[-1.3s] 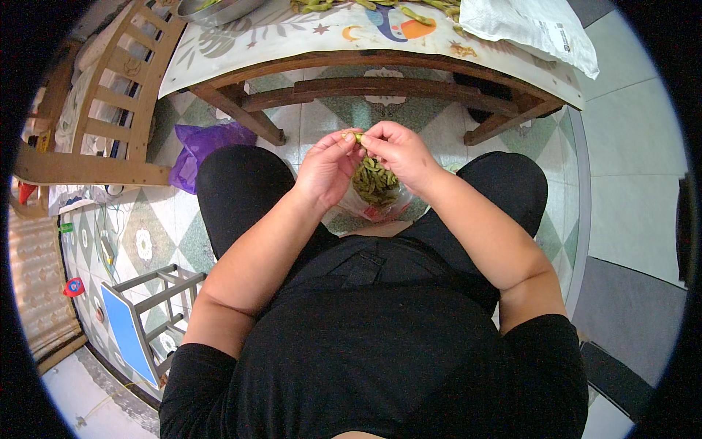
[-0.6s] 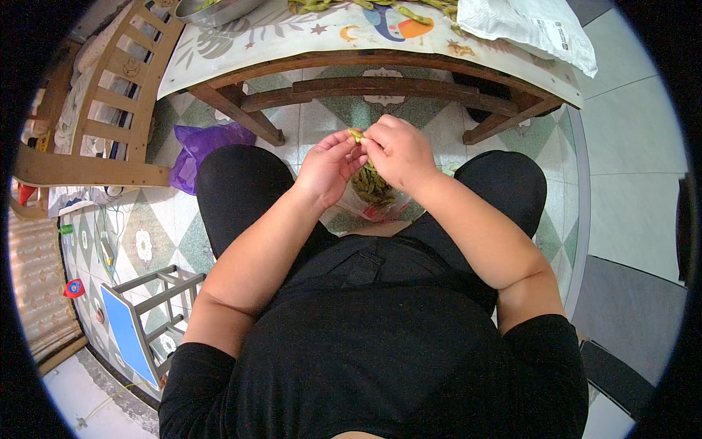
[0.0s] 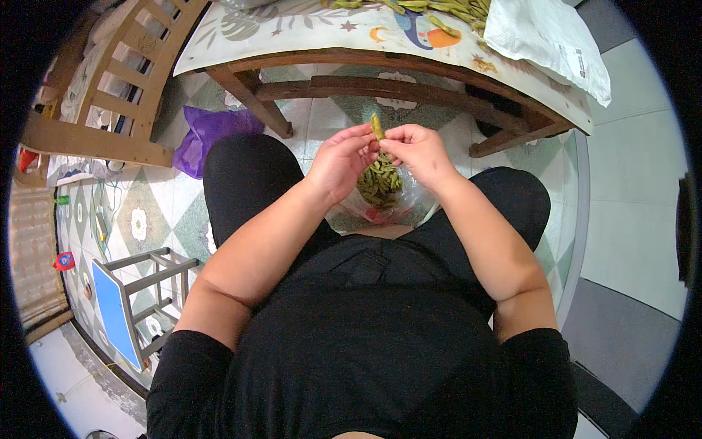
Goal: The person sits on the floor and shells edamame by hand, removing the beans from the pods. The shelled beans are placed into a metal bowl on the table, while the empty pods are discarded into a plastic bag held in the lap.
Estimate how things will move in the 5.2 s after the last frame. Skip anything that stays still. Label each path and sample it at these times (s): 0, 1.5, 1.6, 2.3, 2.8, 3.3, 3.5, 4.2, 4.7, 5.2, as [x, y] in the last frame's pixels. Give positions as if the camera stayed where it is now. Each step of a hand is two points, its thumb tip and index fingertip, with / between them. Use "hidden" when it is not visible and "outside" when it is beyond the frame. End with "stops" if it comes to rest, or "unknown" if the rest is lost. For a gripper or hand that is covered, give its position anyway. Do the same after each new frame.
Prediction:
white plastic mailer bag: [546, 44] [546, 44] [546, 44] [546, 44] [546, 44] [540, 21] [562, 23] [558, 28] stops
green edamame pod: [377, 128] [377, 134] [377, 134] [394, 165] [406, 161] hidden hidden hidden hidden hidden
green edamame pod: hidden hidden hidden hidden hidden hidden [489, 45] [490, 47] [382, 142] [383, 148]
left hand: [366, 136]/[373, 126] [371, 144]/[381, 138] [371, 143]/[381, 138] [366, 137]/[372, 143] [367, 139]/[375, 145] [366, 137]/[374, 143] [367, 138]/[375, 144] [367, 136]/[377, 139] [374, 139]/[380, 136] [374, 143]/[375, 144]
right hand: [383, 140]/[379, 142] [387, 144]/[391, 140] [387, 143]/[391, 139] [409, 158]/[410, 154] [416, 149]/[417, 146] [506, 53]/[501, 57] [529, 50]/[530, 45] [487, 59]/[489, 60] [389, 149]/[386, 151] [385, 152]/[381, 160]

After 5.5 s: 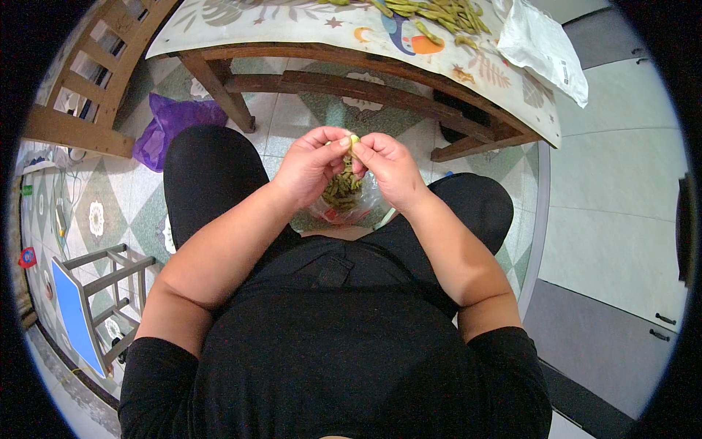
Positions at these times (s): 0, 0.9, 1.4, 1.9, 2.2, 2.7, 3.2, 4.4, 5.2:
green edamame pod: [466, 42] [466, 42] [464, 41] [409, 95] [381, 127] [369, 134] [343, 141] [350, 148] [351, 148]
left hand: [345, 140]/[348, 138] [348, 154]/[349, 154] [359, 159]/[353, 170] [364, 173]/[352, 175] [363, 168]/[355, 168] [358, 164]/[358, 157] [335, 130]/[337, 133] [339, 136]/[341, 140] [342, 137]/[348, 138]
right hand: [356, 148]/[353, 157] [386, 134]/[392, 137] [471, 44]/[475, 42] [412, 100]/[407, 88] [384, 127]/[381, 128] [373, 134]/[370, 133] [352, 145]/[351, 130] [357, 144]/[353, 156] [356, 145]/[352, 154]

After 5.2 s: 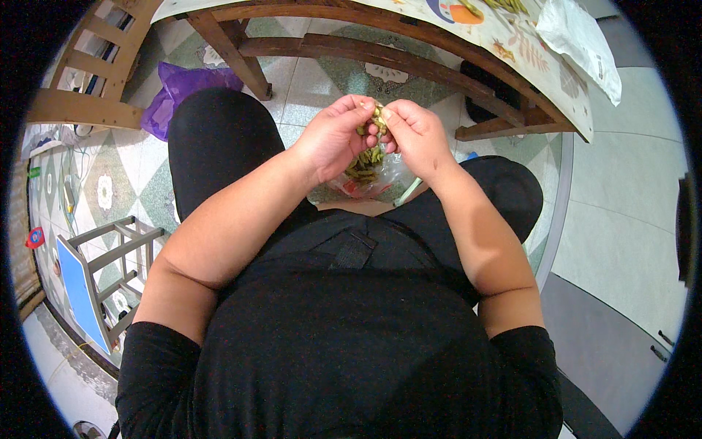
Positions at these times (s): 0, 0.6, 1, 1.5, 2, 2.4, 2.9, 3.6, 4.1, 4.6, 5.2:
green edamame pod: [378, 117] [374, 113] [373, 116] [376, 114] [377, 119] [376, 109] [379, 110] [390, 103] hidden hidden hidden
handful of shelled green beans: [361, 131] [357, 128] [356, 128] [362, 134] [367, 139] [363, 138] [370, 143] hidden hidden hidden hidden
left hand: [369, 105]/[375, 106] [368, 108]/[377, 104] [367, 110]/[375, 104] [374, 111]/[377, 112] [374, 120]/[384, 122] [374, 113]/[386, 119] [378, 119]/[386, 126] [380, 156]/[377, 169] [322, 108]/[317, 129] [329, 117]/[339, 115] [345, 125]/[355, 125]
right hand: [383, 115]/[378, 124] [383, 113]/[379, 116] [382, 115]/[378, 113] [387, 109]/[386, 112] [382, 117]/[383, 114] [388, 110]/[390, 108] [387, 112]/[390, 107] [394, 110]/[393, 105] [393, 129]/[394, 130] [368, 129]/[368, 127] [364, 121]/[368, 117]

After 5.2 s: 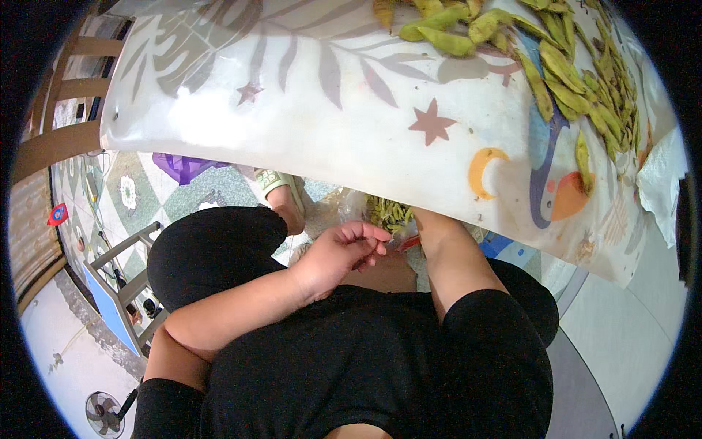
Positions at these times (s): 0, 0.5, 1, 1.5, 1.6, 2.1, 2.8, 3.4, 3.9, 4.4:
long green edamame pod: [584, 161] [584, 161] [584, 161] [580, 153] [585, 172] [386, 306] [391, 280] [391, 274] [395, 259] [398, 254]
handful of shelled green beans: hidden hidden [369, 233] [360, 262] [362, 271] hidden hidden [368, 288] [371, 278] [365, 284]
left hand: [375, 243]/[387, 240] [372, 228]/[383, 231] [367, 205]/[383, 216] [371, 241]/[384, 236] [369, 253]/[382, 246] [384, 299]/[396, 285] [382, 266]/[391, 261] [381, 266]/[404, 261] [385, 265]/[402, 251] [388, 273]/[399, 247]
right hand: [405, 156]/[411, 149] [395, 169]/[401, 163] [369, 261]/[381, 255] [586, 176]/[593, 166] [582, 193]/[592, 180] [396, 312]/[391, 300] [394, 294]/[390, 295] [394, 282]/[392, 282] [403, 265]/[399, 263] [401, 262]/[402, 248]

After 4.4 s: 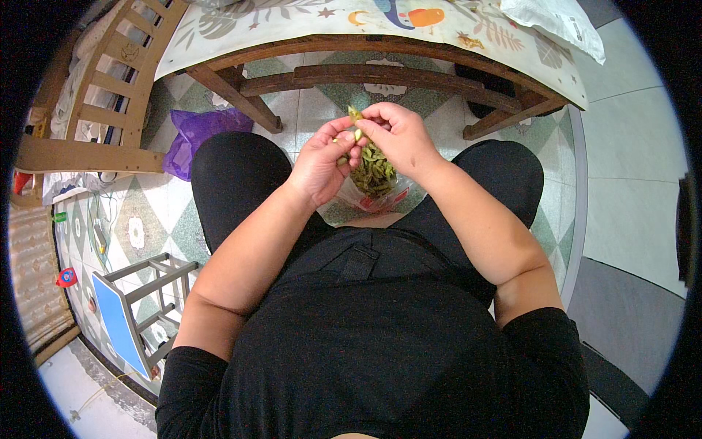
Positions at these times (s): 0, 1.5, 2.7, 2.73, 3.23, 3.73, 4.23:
left hand: [352, 133]/[356, 121] [356, 134]/[363, 130] [350, 134]/[350, 140] [350, 135]/[350, 140] [352, 135]/[356, 143] [346, 124]/[353, 126] [350, 130]/[355, 130]
right hand: [359, 124]/[360, 123] [367, 118]/[369, 113] [360, 145]/[365, 154] [360, 146]/[365, 155] [365, 144]/[368, 151] [363, 129]/[357, 140] [366, 132]/[368, 129]

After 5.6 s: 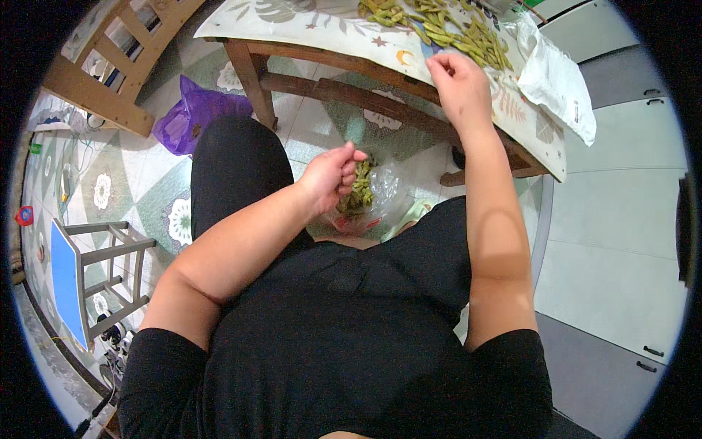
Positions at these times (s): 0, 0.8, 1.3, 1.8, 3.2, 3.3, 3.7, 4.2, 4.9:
green edamame pod: hidden [374, 153] [369, 166] [376, 149] [370, 157] [369, 157] [370, 153] [371, 155] [389, 153]
left hand: [351, 147]/[360, 158] [367, 144]/[377, 145] [370, 154]/[371, 156] [370, 156]/[375, 153] [367, 163]/[366, 166] [366, 162]/[363, 166] [363, 157]/[363, 162] [368, 157]/[371, 161] [359, 155]/[367, 160]
right hand: [432, 62]/[436, 64] [383, 160]/[380, 163] [370, 172]/[367, 170] [380, 161]/[376, 169] [378, 166]/[368, 180] [377, 165]/[367, 178] [373, 166]/[364, 181] [378, 160]/[372, 175] [390, 157]/[399, 169]

